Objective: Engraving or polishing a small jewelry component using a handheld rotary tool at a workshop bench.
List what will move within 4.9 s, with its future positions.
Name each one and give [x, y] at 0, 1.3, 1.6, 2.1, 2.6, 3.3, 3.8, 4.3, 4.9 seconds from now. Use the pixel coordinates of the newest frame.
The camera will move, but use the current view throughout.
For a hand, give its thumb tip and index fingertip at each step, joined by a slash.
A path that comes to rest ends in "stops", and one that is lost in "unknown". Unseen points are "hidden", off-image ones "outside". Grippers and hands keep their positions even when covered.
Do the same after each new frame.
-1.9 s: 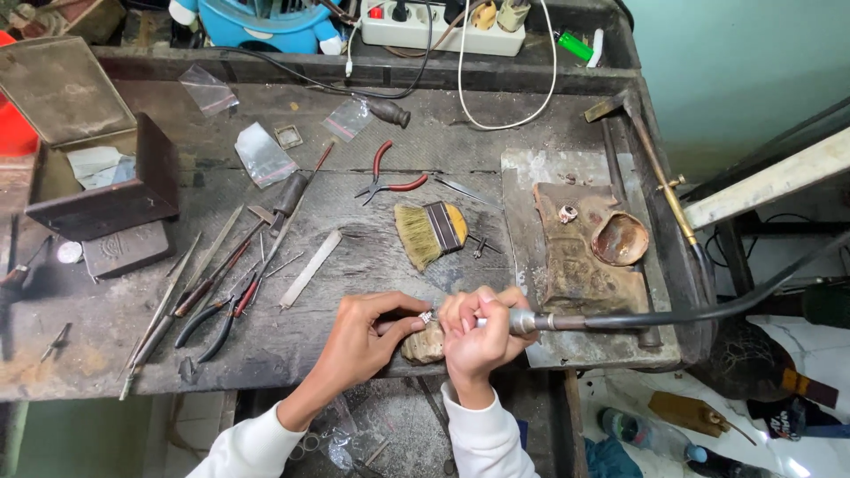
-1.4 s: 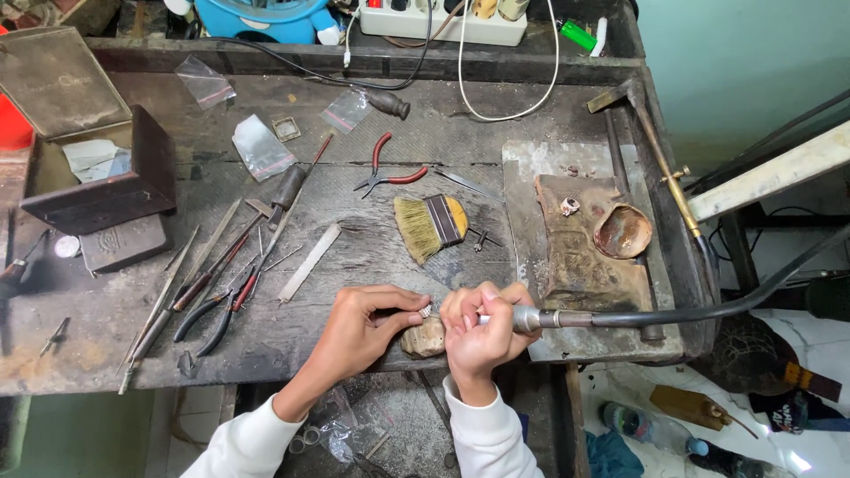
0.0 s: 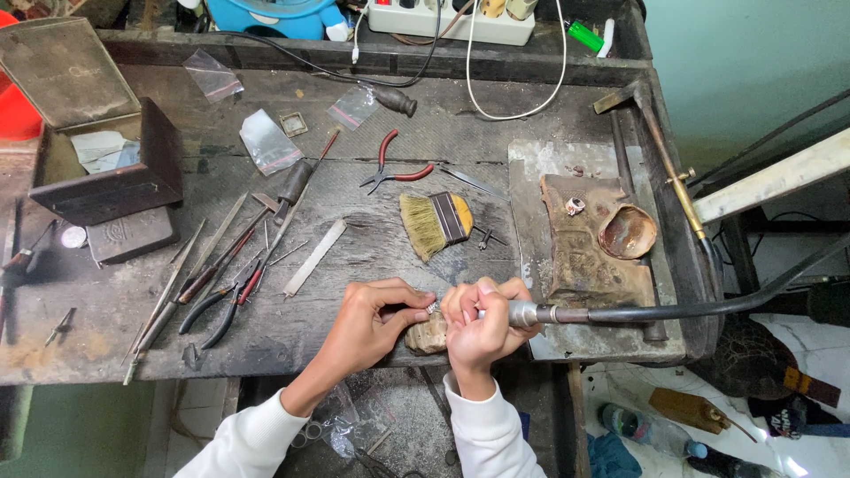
flex-shaft rotary tool handpiece: [523, 315] [528, 317] [522, 316] [516, 318] [539, 318] [547, 315] stops
left hand: [429, 312]/[430, 310] [430, 312]/[430, 309] [430, 312]/[430, 309] [431, 311]/[432, 309] [427, 307]/[438, 292] [425, 309]/[438, 287] [427, 309]/[444, 301] [429, 310]/[441, 298] [427, 308]/[439, 295]
right hand: [480, 284]/[487, 311] [489, 285]/[490, 314] [483, 284]/[487, 313] [474, 283]/[476, 313] [499, 292]/[509, 314] [504, 289]/[513, 311] stops

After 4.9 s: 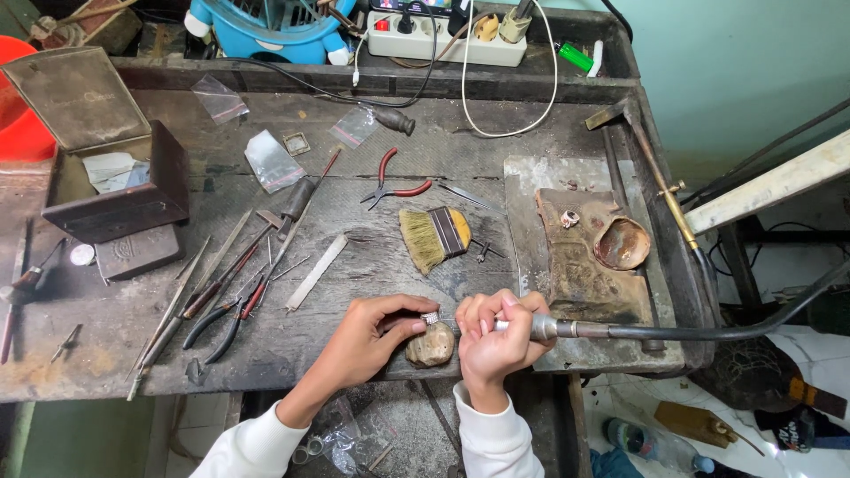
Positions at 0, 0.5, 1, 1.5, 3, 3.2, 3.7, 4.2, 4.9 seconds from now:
flex-shaft rotary tool handpiece: [543, 327] [544, 327] [545, 327] [546, 327] [532, 326] [528, 325] [529, 323] [533, 330] [526, 328]
left hand: [424, 324]/[436, 311] [424, 325]/[435, 311] [424, 325]/[436, 311] [423, 325]/[434, 311] [424, 326]/[427, 320] [425, 326]/[430, 322] [425, 328]/[428, 324] stops
right hand: [503, 302]/[509, 325] [503, 302]/[509, 326] [504, 302]/[510, 326] [505, 301]/[510, 325] [493, 292]/[493, 321] [488, 292]/[491, 321] [487, 294]/[491, 324] [496, 299]/[496, 328] [486, 297]/[488, 324]

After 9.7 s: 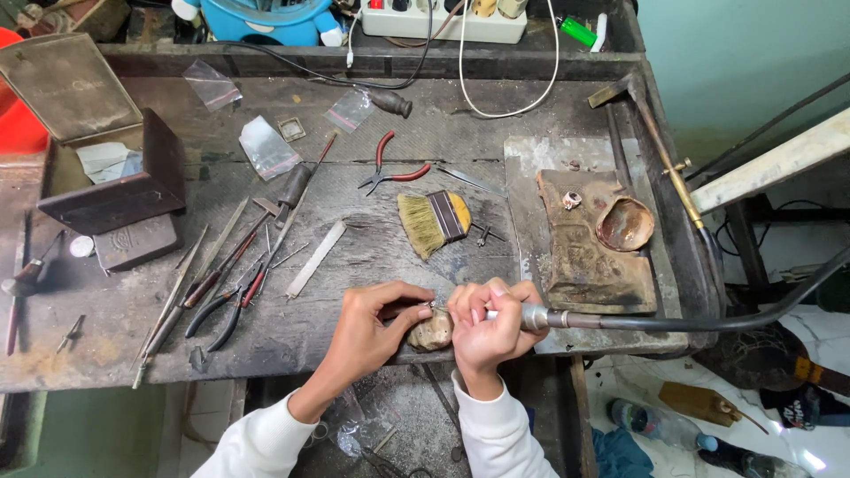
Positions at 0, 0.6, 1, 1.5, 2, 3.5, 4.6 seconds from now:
flex-shaft rotary tool handpiece: [534, 317] [524, 313] [519, 315] [517, 313] [529, 316] [527, 312] [527, 302]
right hand: [494, 286]/[496, 313] [485, 282]/[487, 311] [478, 285]/[484, 313] [474, 285]/[481, 310] [488, 285]/[492, 313] [485, 283]/[490, 309] [482, 277]/[489, 303]

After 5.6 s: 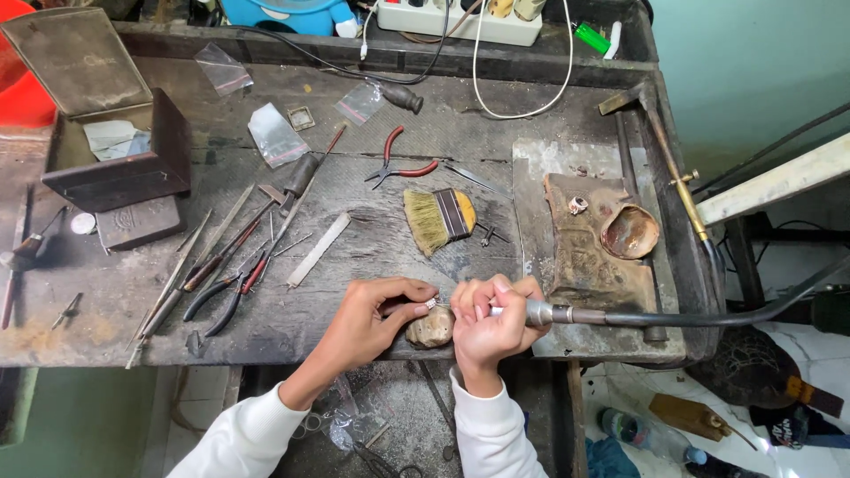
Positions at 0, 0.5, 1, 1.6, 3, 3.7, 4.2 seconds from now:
flex-shaft rotary tool handpiece: [538, 313] [528, 311] [524, 307] [525, 307] [530, 307] [518, 305] [535, 313]
right hand: [498, 280]/[498, 308] [486, 278]/[491, 307] [480, 278]/[488, 305] [482, 278]/[486, 304] [488, 278]/[493, 304] [474, 275]/[479, 301] [496, 281]/[498, 310]

